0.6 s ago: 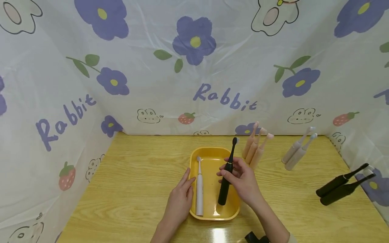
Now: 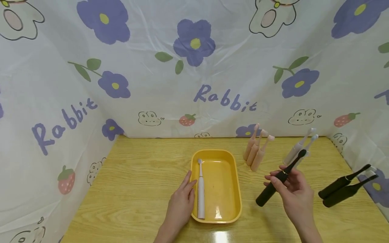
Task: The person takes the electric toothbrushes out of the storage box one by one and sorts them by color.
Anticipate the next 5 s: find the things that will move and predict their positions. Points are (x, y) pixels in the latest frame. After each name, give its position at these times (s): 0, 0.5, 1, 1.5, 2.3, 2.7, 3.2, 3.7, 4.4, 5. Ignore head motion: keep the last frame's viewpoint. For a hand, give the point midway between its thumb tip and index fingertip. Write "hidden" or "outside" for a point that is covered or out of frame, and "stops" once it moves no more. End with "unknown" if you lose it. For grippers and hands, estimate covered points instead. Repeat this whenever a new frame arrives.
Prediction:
black electric toothbrush: (279, 180) (331, 192) (354, 208) (354, 205) (353, 201) stops
right hand: (268, 170) (316, 181) (354, 194) (354, 193) (345, 188) (346, 189) (354, 190) (369, 194) (239, 163) (203, 171)

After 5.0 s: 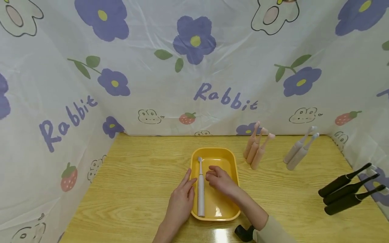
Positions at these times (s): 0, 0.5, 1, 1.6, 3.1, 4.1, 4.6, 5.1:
white electric toothbrush: (201, 188) (201, 188) (203, 187) (205, 184) (256, 170) (304, 162) (305, 164) hidden
right hand: (202, 170) (199, 174) (195, 179) (196, 178) (247, 166) (293, 159) (297, 160) unknown

